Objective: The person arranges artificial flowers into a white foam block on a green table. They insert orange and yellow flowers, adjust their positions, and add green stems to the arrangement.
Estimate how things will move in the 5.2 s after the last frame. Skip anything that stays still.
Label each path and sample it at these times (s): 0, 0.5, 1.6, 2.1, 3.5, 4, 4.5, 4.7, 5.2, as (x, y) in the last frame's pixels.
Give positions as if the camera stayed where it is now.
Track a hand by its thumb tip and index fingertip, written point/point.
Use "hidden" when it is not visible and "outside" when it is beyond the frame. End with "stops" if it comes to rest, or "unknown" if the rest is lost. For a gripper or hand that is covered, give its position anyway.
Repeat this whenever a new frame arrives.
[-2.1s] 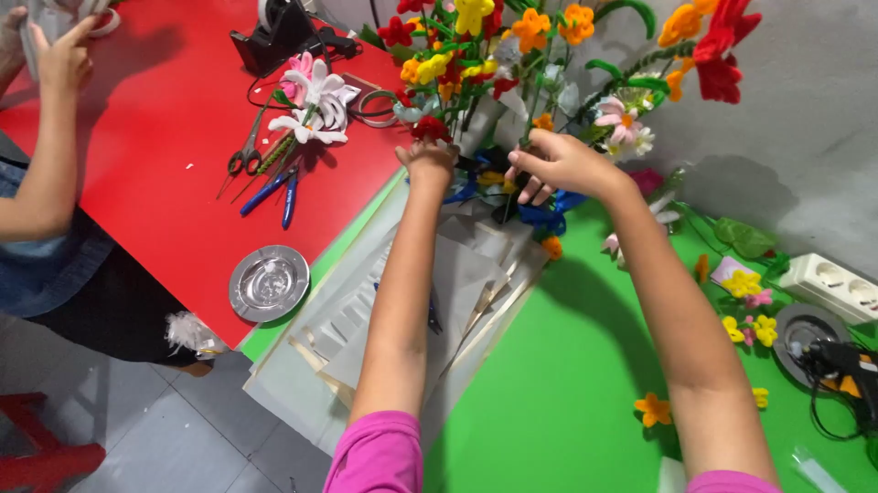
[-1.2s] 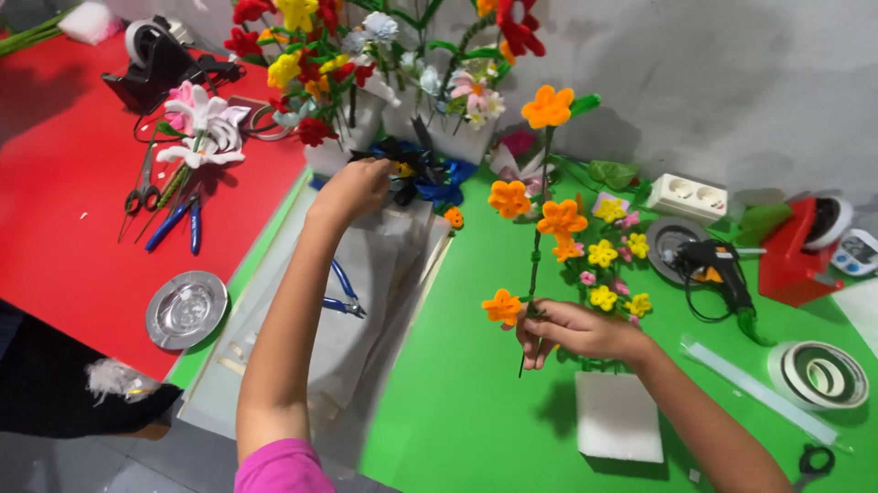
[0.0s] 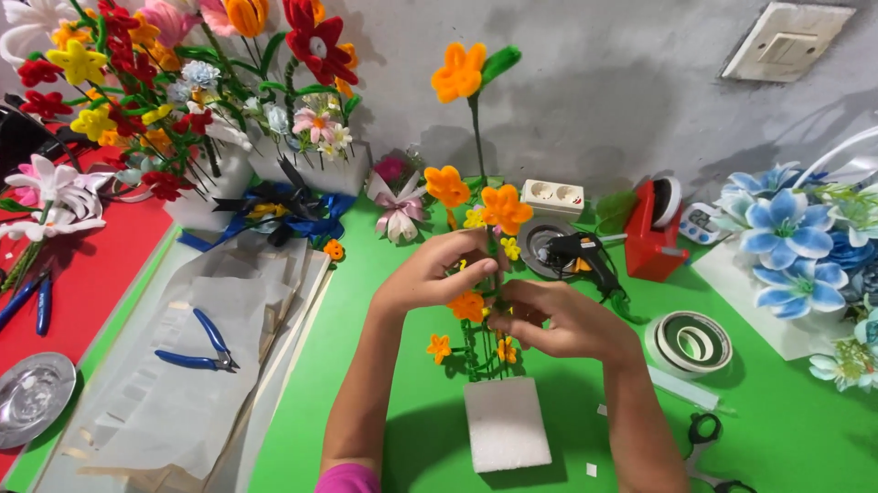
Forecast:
orange pipe-cleaner flower stem with four blossoms: (487, 219) (492, 192) (480, 206) (501, 210) (444, 252) (434, 277) (418, 276) (416, 276) (413, 292)
left hand: (496, 264)/(495, 267) (508, 239)/(493, 240) (502, 251)/(494, 266) (501, 258)/(487, 266) (520, 278)/(508, 278) (523, 279)/(534, 277) (511, 289)/(502, 290) (511, 291)/(494, 293) (510, 295)/(509, 291)
right hand: (504, 323)/(504, 318) (520, 288)/(515, 274) (528, 302)/(534, 287) (503, 312)/(519, 293) (535, 278)/(555, 290) (568, 262)/(572, 282) (546, 286)/(548, 278) (543, 291)/(541, 284) (538, 289)/(537, 287)

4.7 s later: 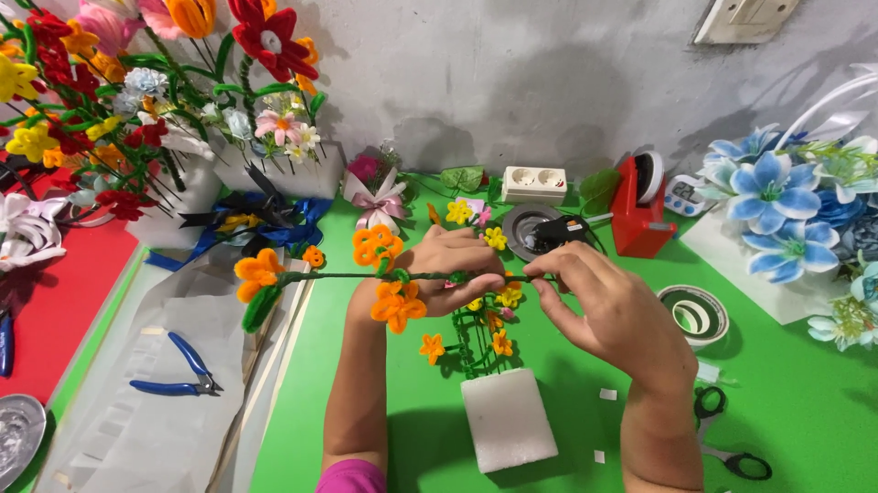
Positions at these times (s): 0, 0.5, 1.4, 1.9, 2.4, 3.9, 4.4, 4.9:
orange pipe-cleaner flower stem with four blossoms: (399, 275) (398, 293) (405, 244) (578, 123) (477, 190) (607, 115) (643, 131) (630, 157)
left hand: (502, 282)/(485, 285) (502, 286)/(500, 281) (506, 288)/(497, 277) (497, 277)/(502, 279) (482, 351)/(546, 329) (451, 355)/(546, 338) unknown
right hand: (536, 279)/(533, 271) (531, 276)/(529, 274) (548, 257)/(542, 251) (677, 218)/(690, 213) (631, 228)/(634, 217) (692, 208)/(703, 195) (709, 219)/(713, 213) (704, 226)/(713, 221)

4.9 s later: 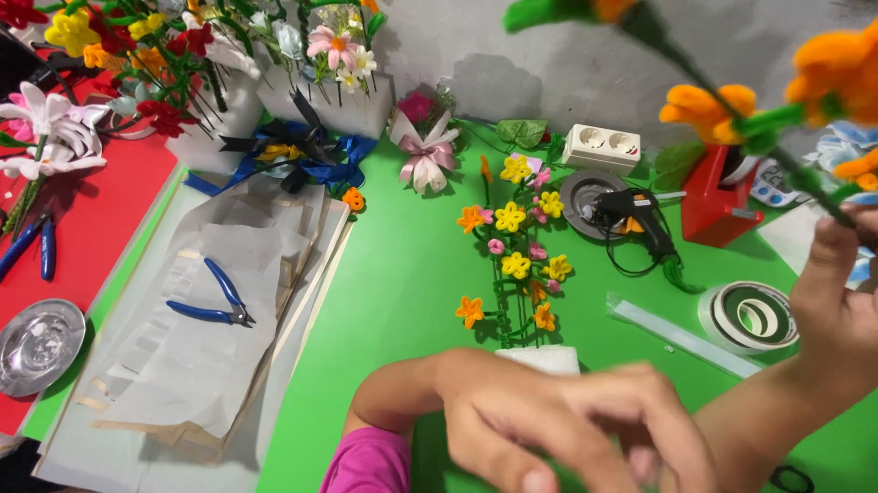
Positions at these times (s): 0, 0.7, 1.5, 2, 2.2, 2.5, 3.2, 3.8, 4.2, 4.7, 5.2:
orange pipe-cleaner flower stem with four blossoms: (752, 130) (455, 216) (459, 221) (565, 164) (572, 155) (570, 155) (517, 163) (596, 224) (607, 219) (603, 225) (602, 231)
left hand: (532, 489)/outside (606, 231)/(575, 236) (577, 234)/(560, 224) (530, 206)/(523, 183) (527, 207)/(535, 164) (536, 206)/(539, 181) (513, 180)/(507, 172) (590, 227)/(594, 208) (571, 223)/(585, 198) (564, 227)/(591, 221) (563, 226)/(606, 216)
right hand: (832, 224)/(843, 220) (625, 239)/(639, 217) (635, 250)/(618, 212) (730, 228)/(698, 200) (728, 223)/(697, 202) (719, 227)/(688, 200) (657, 236)/(641, 218) (609, 262)/(623, 223) (631, 238)/(622, 200) (634, 244)/(618, 239) (635, 240)/(601, 226)

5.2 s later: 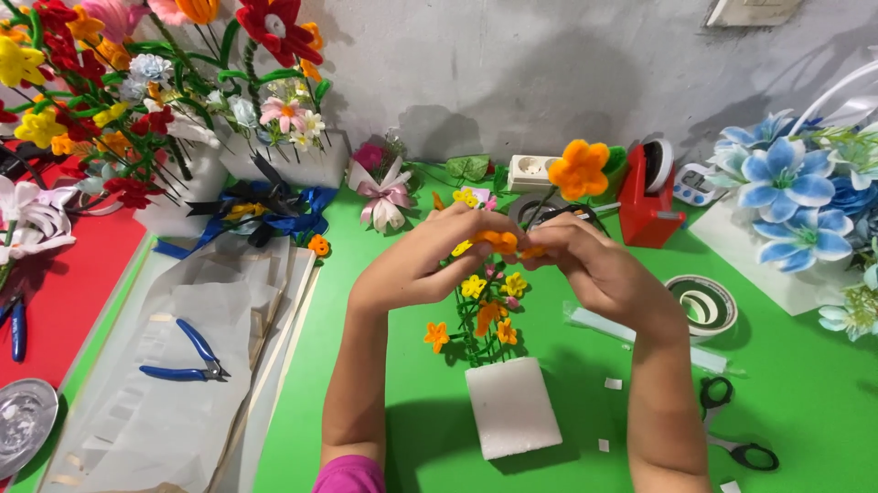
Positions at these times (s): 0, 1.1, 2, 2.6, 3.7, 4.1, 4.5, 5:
orange pipe-cleaner flower stem with four blossoms: (523, 245) (521, 241) (520, 242) (523, 238) (529, 240) (551, 235) (536, 245) (537, 251)
left hand: (487, 244)/(521, 231) (492, 236)/(510, 226) (489, 236)/(509, 237) (480, 240)/(501, 247) (479, 243)/(515, 242) (484, 248)/(470, 189) (489, 257)/(488, 186) (516, 304)/(538, 249)
right hand: (555, 249)/(524, 240) (544, 265)/(526, 260) (558, 266)/(529, 264) (569, 253)/(527, 255) (588, 254)/(551, 268) (596, 258)/(565, 226) (579, 262)/(547, 254) (580, 262)/(579, 266)

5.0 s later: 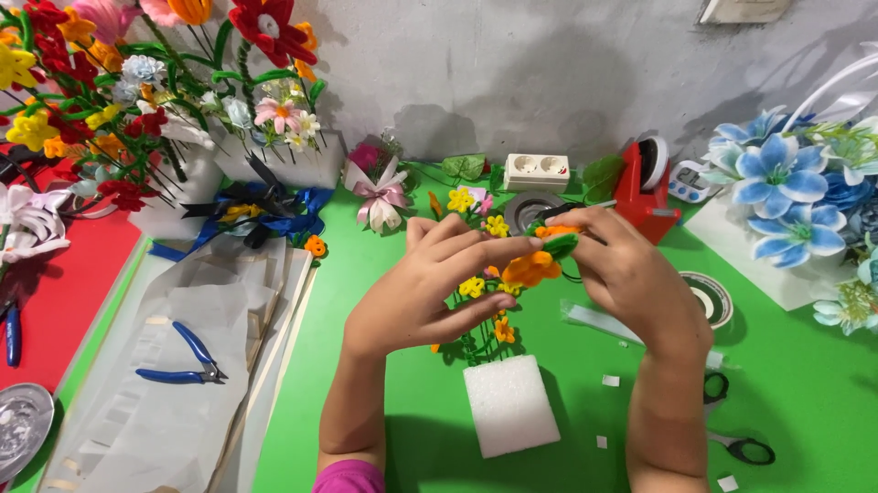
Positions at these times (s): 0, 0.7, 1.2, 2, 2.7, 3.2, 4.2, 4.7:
orange pipe-cleaner flower stem with four blossoms: (532, 249) (507, 253) (500, 272) (500, 269) (498, 266) (499, 267) (487, 262) (427, 231)
left hand: (511, 302)/(532, 247) (486, 254)/(503, 251) (514, 280)/(534, 292) (530, 291)/(539, 256) (513, 279)/(531, 259) (528, 289)/(539, 262) (440, 266)/(458, 270) (306, 227)/(308, 202)
right hand: (575, 259)/(575, 263) (553, 265)/(535, 241) (566, 310)/(575, 278) (568, 297)/(563, 268) (566, 303)/(572, 275) (572, 294)/(570, 279) (533, 301)/(511, 258) (532, 278)/(518, 256)

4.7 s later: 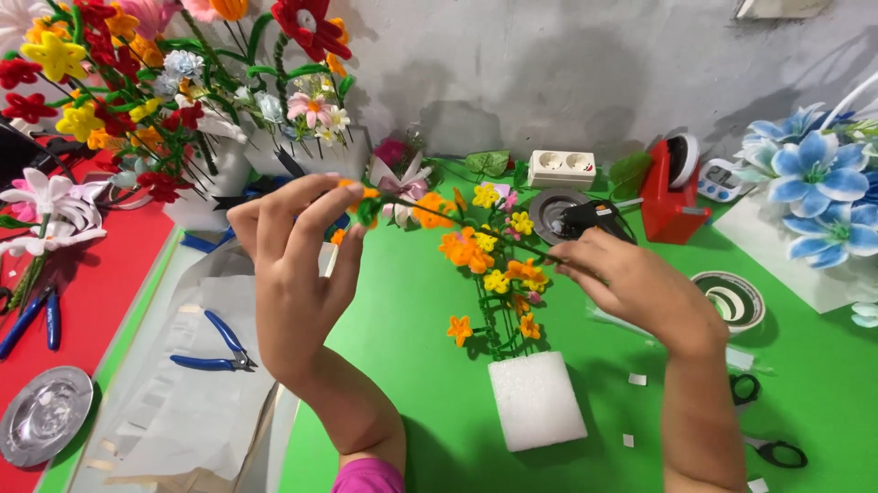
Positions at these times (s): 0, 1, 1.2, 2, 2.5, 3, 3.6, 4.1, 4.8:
orange pipe-cleaner flower stem with four blossoms: (464, 225) (596, 234) (615, 227) (559, 217) (555, 210) (545, 219) (527, 229) stops
left hand: (354, 217)/(357, 192) outside (569, 367)/(615, 345) (542, 448)/(580, 416) (542, 444)/(576, 412) (537, 447)/(575, 416) (534, 452)/(573, 423) stops
right hand: (564, 274)/(549, 252) (585, 302)/(566, 291) (596, 289)/(580, 276) (557, 286)/(539, 275) (540, 283)/(525, 266) (537, 291)/(527, 279) (529, 299)/(532, 263) stops

